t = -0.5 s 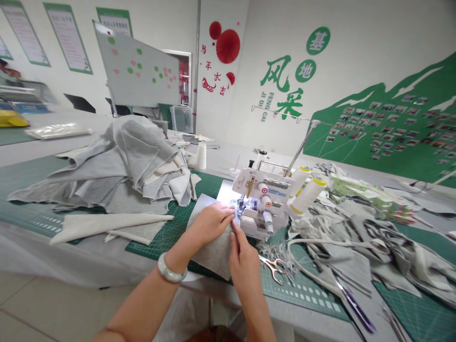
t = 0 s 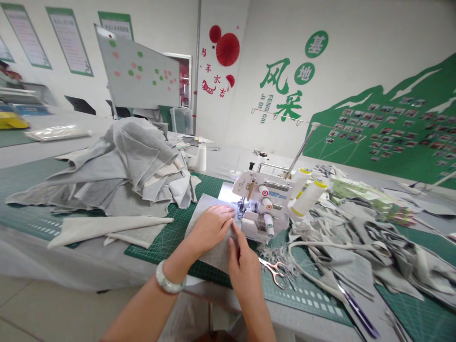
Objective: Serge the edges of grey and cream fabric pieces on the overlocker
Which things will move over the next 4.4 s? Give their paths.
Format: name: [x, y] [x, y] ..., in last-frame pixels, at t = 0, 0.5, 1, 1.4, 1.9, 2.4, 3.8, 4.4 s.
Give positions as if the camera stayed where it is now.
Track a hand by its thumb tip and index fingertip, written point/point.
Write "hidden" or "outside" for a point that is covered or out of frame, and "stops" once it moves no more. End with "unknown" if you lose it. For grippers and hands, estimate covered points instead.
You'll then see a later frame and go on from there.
grey fabric piece: [213, 245] [212, 232] [213, 223] [214, 215] [215, 209] [216, 205] [223, 205] [222, 216]
left hand: [232, 219]/[238, 215] [233, 218]/[237, 215] [233, 218]/[237, 212] [232, 213]/[237, 208] [231, 212]/[236, 209] [234, 209]/[237, 204] [225, 203]/[224, 200] [228, 219]/[235, 215]
right hand: [233, 241]/[231, 224] [233, 242]/[232, 225] [233, 243]/[233, 225] [229, 241]/[229, 225] [224, 244]/[228, 225] [222, 243]/[226, 223] [226, 239]/[229, 220] [229, 241]/[233, 221]

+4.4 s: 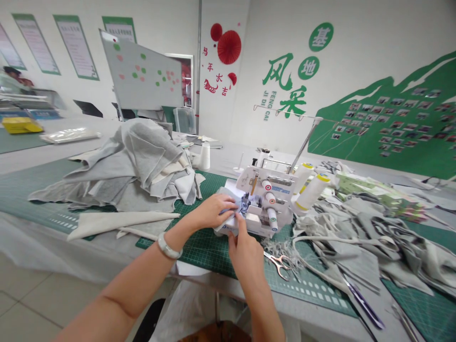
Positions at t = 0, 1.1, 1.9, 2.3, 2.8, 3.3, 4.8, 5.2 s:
grey fabric piece: [227, 211] [222, 208] [223, 211] [222, 227] [226, 231] [224, 228] [223, 219] [225, 223]
right hand: [233, 234]/[237, 216] [230, 230]/[231, 221] [231, 230]/[232, 223] [237, 235]/[237, 228] [244, 237]/[238, 221] [244, 239]/[238, 221] [244, 242]/[238, 222] [243, 243]/[238, 222]

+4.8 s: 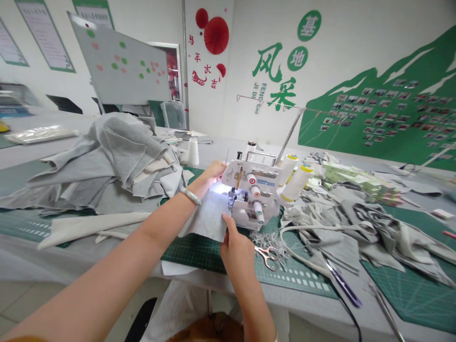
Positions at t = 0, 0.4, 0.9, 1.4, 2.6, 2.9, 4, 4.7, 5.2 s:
grey fabric piece: [208, 216] [209, 220] [210, 221] [210, 222] [214, 214] [215, 212] [214, 206] [213, 205] [199, 220]
left hand: [237, 168]/[228, 175] [225, 198]/[223, 200] [224, 201]/[225, 201] [224, 201]/[224, 201] [222, 207]/[229, 198] [222, 205]/[228, 196] [219, 203]/[226, 198] [216, 200]/[218, 194] [218, 208]/[225, 208]
right hand: [230, 237]/[223, 218] [228, 239]/[223, 217] [224, 241]/[223, 222] [224, 243]/[223, 223] [219, 243]/[224, 218] [218, 242]/[223, 218] [217, 234]/[223, 210] [218, 232]/[221, 208] [224, 233]/[225, 209]

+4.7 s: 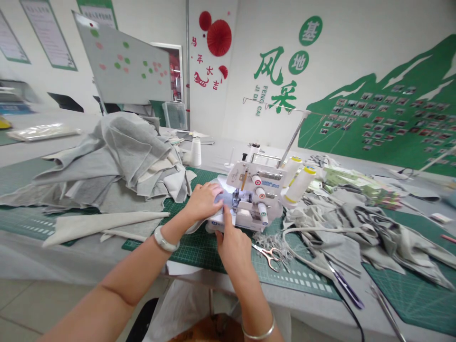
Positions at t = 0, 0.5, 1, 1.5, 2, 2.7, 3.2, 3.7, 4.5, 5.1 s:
grey fabric piece: [219, 205] [205, 220] [206, 229] [209, 234] [213, 234] [216, 229] [210, 217] [212, 201] [214, 197] [215, 197]
left hand: [222, 200]/[224, 194] [225, 208]/[231, 208] [226, 215]/[234, 207] [232, 224]/[233, 203] [235, 223]/[232, 204] [235, 219]/[234, 203] [228, 214]/[236, 195] [224, 206]/[232, 198] [224, 204]/[225, 201] [223, 201]/[224, 198]
right hand: [223, 232]/[226, 207] [230, 233]/[230, 209] [228, 236]/[228, 215] [235, 239]/[229, 220] [239, 237]/[234, 218] [248, 235]/[237, 216] [234, 233]/[230, 214] [225, 230]/[228, 212] [225, 233]/[226, 208] [222, 230]/[225, 206]

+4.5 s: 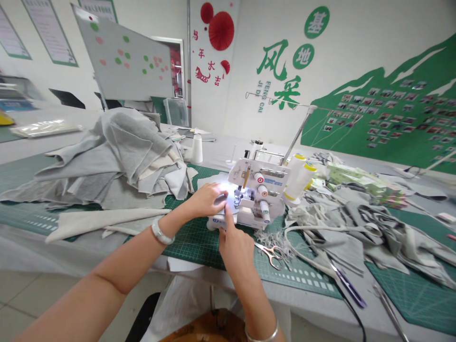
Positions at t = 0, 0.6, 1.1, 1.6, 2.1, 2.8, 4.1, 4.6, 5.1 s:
grey fabric piece: [216, 195] [217, 195] [221, 196] [219, 205] [214, 218] [215, 218] [218, 210] [219, 202] [218, 201]
left hand: [225, 202]/[227, 199] [224, 198]/[226, 195] [223, 198]/[223, 195] [222, 202]/[220, 198] [225, 207]/[233, 208] [230, 216]/[232, 210] [231, 219]/[233, 199] [227, 213]/[232, 193] [226, 210]/[230, 192]

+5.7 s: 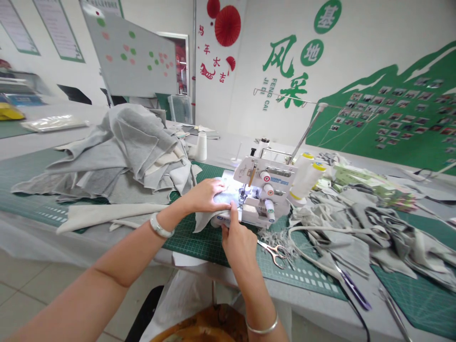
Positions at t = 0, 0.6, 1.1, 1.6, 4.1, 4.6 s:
grey fabric piece: [216, 205] [210, 226] [213, 227] [212, 227] [203, 215] [220, 216]
left hand: [230, 208]/[229, 195] [231, 206]/[224, 203] stops
right hand: [228, 227]/[236, 203] [230, 230]/[235, 204] [241, 233]/[242, 213] [252, 226]/[252, 217] [222, 213]/[216, 200] [236, 231]/[226, 210]

